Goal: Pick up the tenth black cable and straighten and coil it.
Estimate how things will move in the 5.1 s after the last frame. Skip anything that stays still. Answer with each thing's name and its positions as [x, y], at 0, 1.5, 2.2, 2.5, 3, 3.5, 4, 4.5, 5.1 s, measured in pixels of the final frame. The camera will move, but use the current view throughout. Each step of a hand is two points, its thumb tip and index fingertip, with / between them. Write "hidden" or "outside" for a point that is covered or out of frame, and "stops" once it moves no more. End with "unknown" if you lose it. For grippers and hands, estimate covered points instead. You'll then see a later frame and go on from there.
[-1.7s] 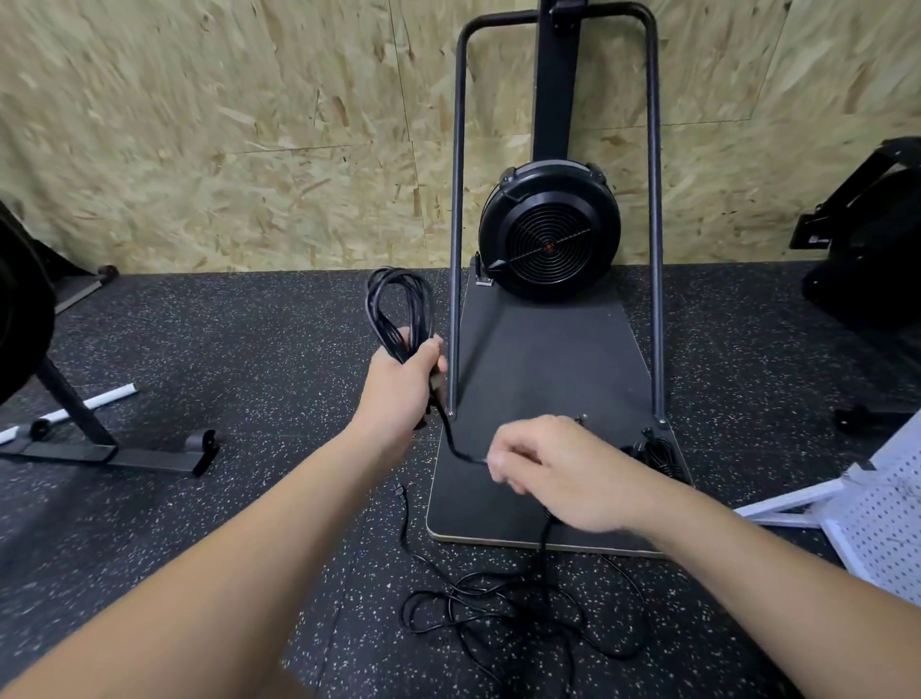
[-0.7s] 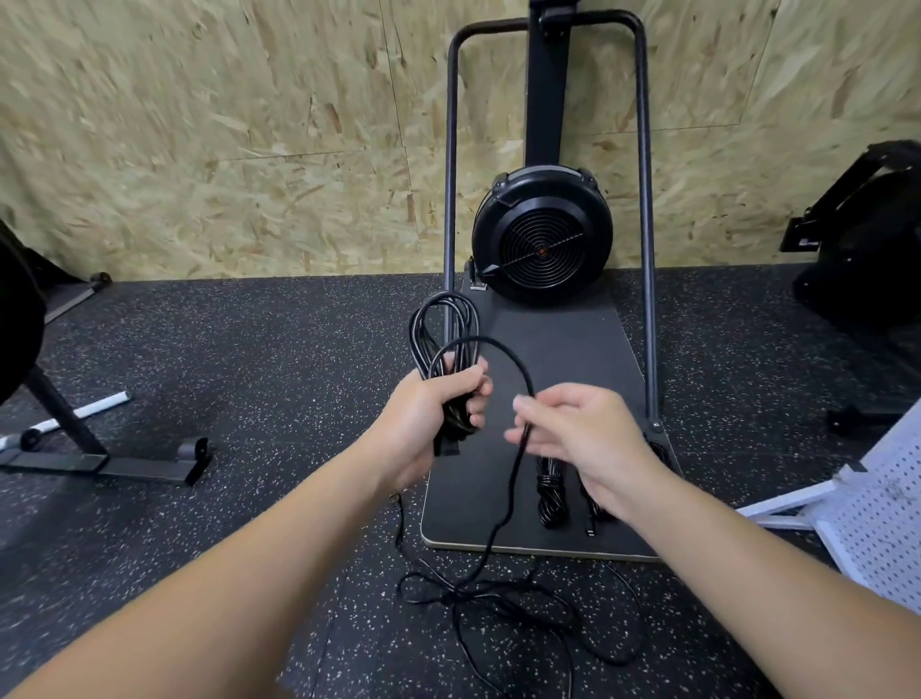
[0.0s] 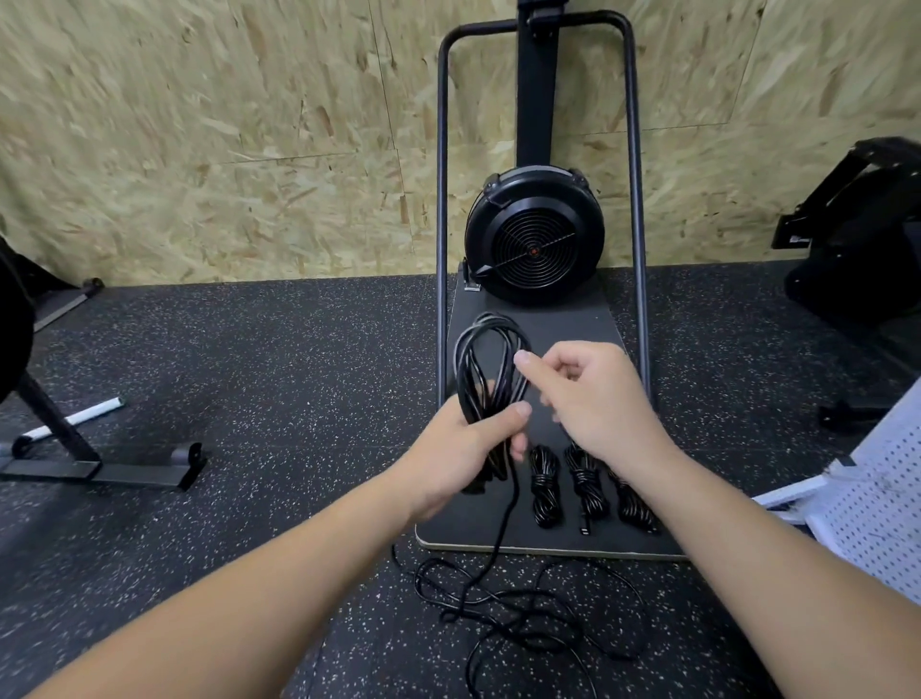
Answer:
long black cable: [489, 392] [479, 397] [447, 366] [490, 411] [455, 372] [405, 349] [458, 384] [439, 370] [493, 417]
left hand: [523, 408]/[524, 431] [540, 420]/[522, 441] [484, 376]/[490, 389] [531, 433]/[531, 443] [497, 379]/[502, 388] [439, 341]/[443, 363] [499, 388]/[490, 423] [476, 412]/[479, 392] [529, 443]/[531, 456]
right hand: [526, 352]/[544, 394] [496, 406]/[529, 416] [527, 377]/[524, 406] [525, 350]/[525, 374] [530, 455]/[505, 427] [484, 455]/[490, 463] [518, 402]/[503, 377] [517, 426]/[528, 421] [532, 362]/[532, 370]

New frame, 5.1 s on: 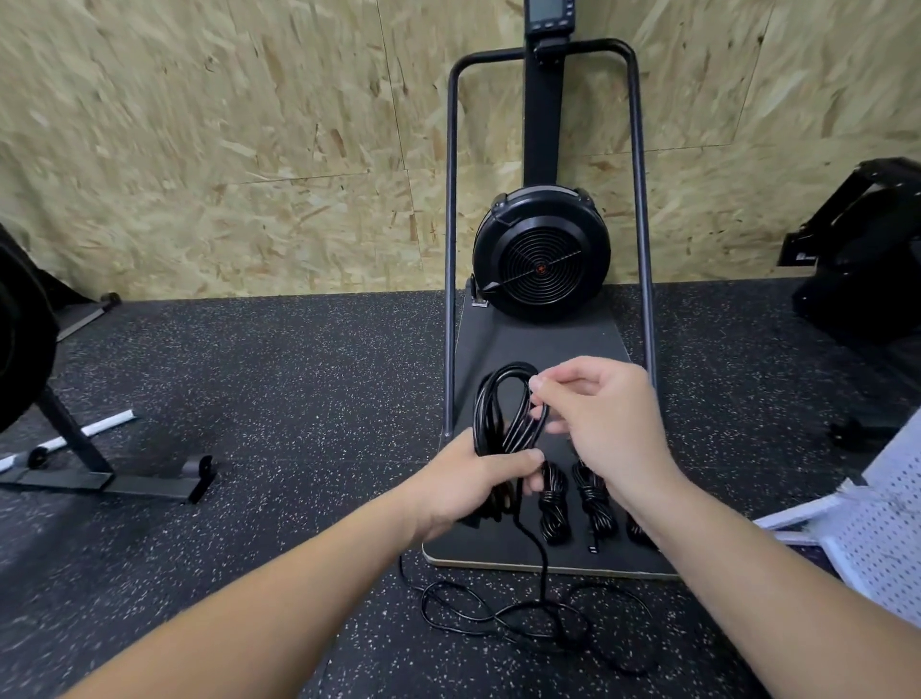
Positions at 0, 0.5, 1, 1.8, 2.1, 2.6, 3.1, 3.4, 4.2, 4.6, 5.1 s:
long black cable: [502, 432] [466, 389] [399, 363] [419, 375] [485, 426] [452, 388] [462, 402] [485, 410] [411, 358] [433, 375] [484, 423]
left hand: [537, 458]/[539, 471] [502, 399]/[504, 419] [437, 356]/[450, 373] [461, 380]/[458, 391] [529, 477]/[529, 467] [487, 422]/[492, 405] [500, 433]/[504, 426] [527, 437]/[529, 427] [456, 355]/[456, 369] [456, 400]/[454, 416] [531, 473]/[540, 433]
right hand: [540, 379]/[541, 386] [509, 502]/[502, 464] [497, 450]/[501, 458] [527, 427]/[532, 428] [508, 431]/[510, 435] [512, 457]/[534, 456] [529, 383]/[508, 396] [534, 366]/[522, 385] [502, 447]/[510, 449] [488, 460]/[491, 473] [515, 407]/[507, 380]

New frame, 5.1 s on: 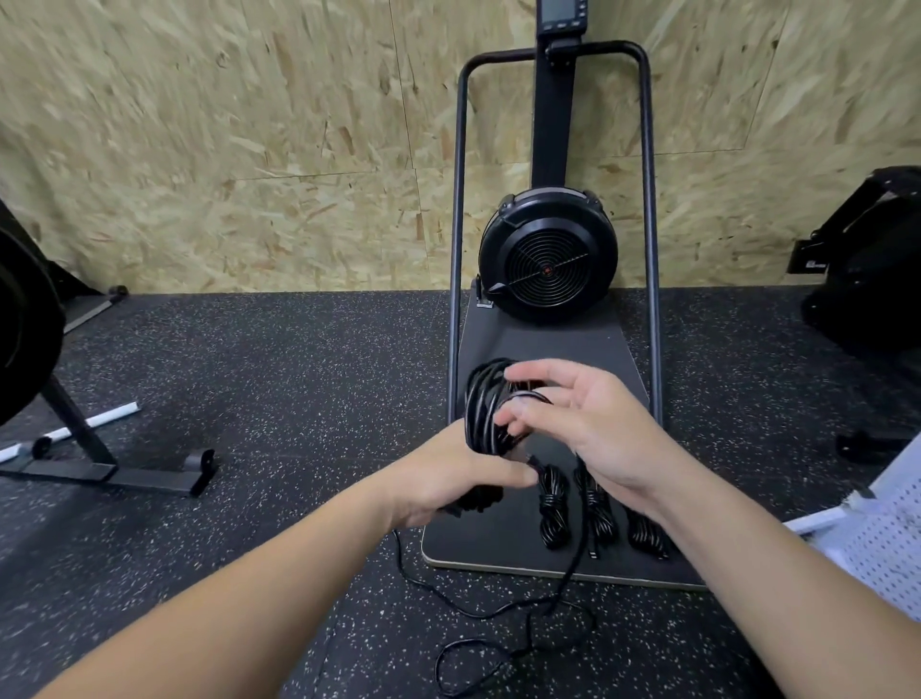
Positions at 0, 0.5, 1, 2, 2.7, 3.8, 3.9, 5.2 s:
long black cable: [486, 425] [447, 389] [484, 419] [417, 358] [407, 354] [443, 380] [439, 382] [431, 374]
left hand: [533, 477]/[543, 437] [486, 423]/[487, 406] [517, 454]/[535, 446] [460, 367]/[457, 364] [438, 373]/[440, 386] [487, 391]/[469, 413] [485, 387]/[465, 412] [473, 398]/[472, 395]
right hand: [518, 410]/[510, 382] [534, 401]/[544, 413] [526, 395]/[543, 433] [468, 511]/[476, 495] [499, 478]/[483, 478] [511, 436]/[523, 450] [518, 420]/[533, 430] [511, 446]/[512, 452]

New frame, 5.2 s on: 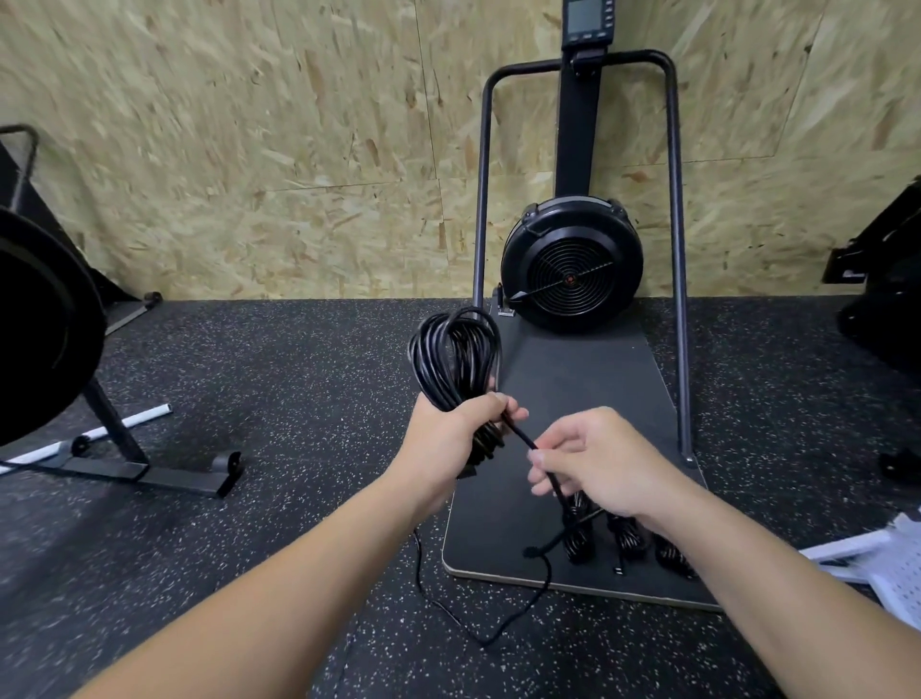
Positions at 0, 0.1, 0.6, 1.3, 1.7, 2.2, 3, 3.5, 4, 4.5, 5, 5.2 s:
long black cable: [458, 382] [472, 393] [470, 390] [426, 378] [513, 420] [499, 415] [516, 423] [468, 382] [464, 379] [461, 382] [515, 444] [529, 452]
left hand: [501, 406]/[499, 403] [509, 422]/[511, 416] [512, 400]/[510, 413] [467, 386]/[469, 391] [558, 451]/[556, 440] [521, 459]/[532, 447] [554, 455]/[561, 451] [505, 405]/[512, 400] [502, 401]/[513, 400] [494, 403]/[481, 408] [551, 496]/[565, 459] [551, 511]/[560, 486]
right hand: [538, 456]/[539, 462] [526, 474]/[527, 495] [540, 509]/[565, 515] [553, 472]/[550, 494] [561, 397]/[551, 380] [556, 427]/[572, 402] [558, 388]/[568, 416] [517, 493]/[522, 472] [529, 450]/[521, 479] [551, 441]/[555, 440] [548, 437]/[571, 414] [548, 432]/[564, 393]

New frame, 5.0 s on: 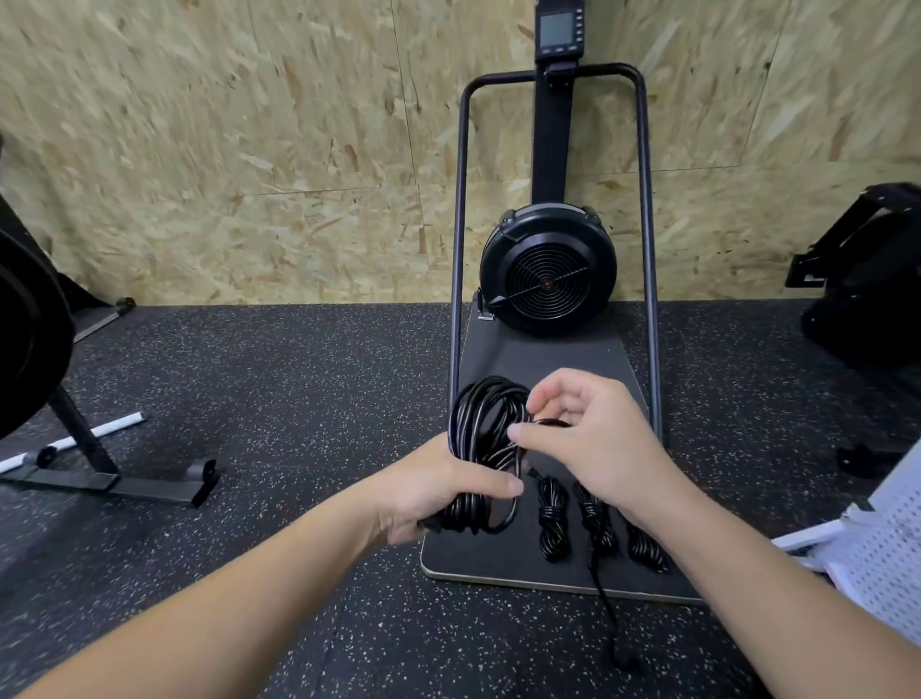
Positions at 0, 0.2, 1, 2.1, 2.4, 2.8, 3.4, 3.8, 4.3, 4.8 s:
long black cable: [484, 444] [497, 451] [522, 464] [542, 452] [519, 443] [460, 408] [488, 448] [485, 450] [478, 458] [466, 424]
left hand: [517, 493]/[532, 457] [517, 508]/[526, 483] [562, 530]/[547, 530] [570, 502]/[546, 516] [537, 478]/[518, 491] [486, 434]/[477, 443] [519, 489]/[522, 483] [517, 503]/[504, 489] [500, 495]/[501, 492] [501, 440]/[496, 445]
right hand: [514, 436]/[536, 414] [515, 431]/[531, 394] [522, 384]/[495, 393] [536, 364]/[534, 385] [521, 400]/[519, 396] [510, 505]/[531, 531] [515, 469]/[524, 468] [526, 477]/[527, 483] [548, 466]/[560, 488] [543, 467]/[563, 493]

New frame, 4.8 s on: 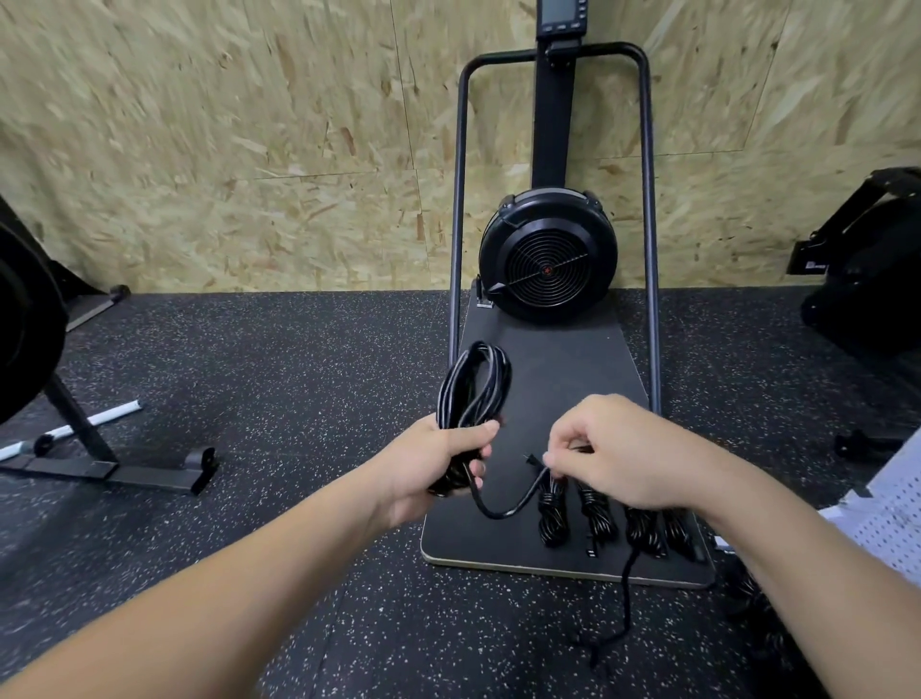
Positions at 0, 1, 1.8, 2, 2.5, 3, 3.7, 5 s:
long black cable: [466, 412] [489, 428] [524, 506] [524, 505] [459, 419] [527, 509] [471, 437] [472, 425]
left hand: [502, 428]/[497, 434] [523, 458]/[516, 455] [489, 529]/[479, 517] [489, 526]/[479, 517] [460, 450]/[446, 427] [507, 525]/[508, 499] [469, 457]/[457, 429] [504, 457]/[473, 421]
right hand: [545, 455]/[565, 481] [528, 416]/[535, 413] [529, 427]/[543, 427] [528, 437]/[552, 440] [488, 499]/[510, 513] [532, 464]/[553, 456] [498, 503]/[543, 517] [536, 474]/[555, 499]

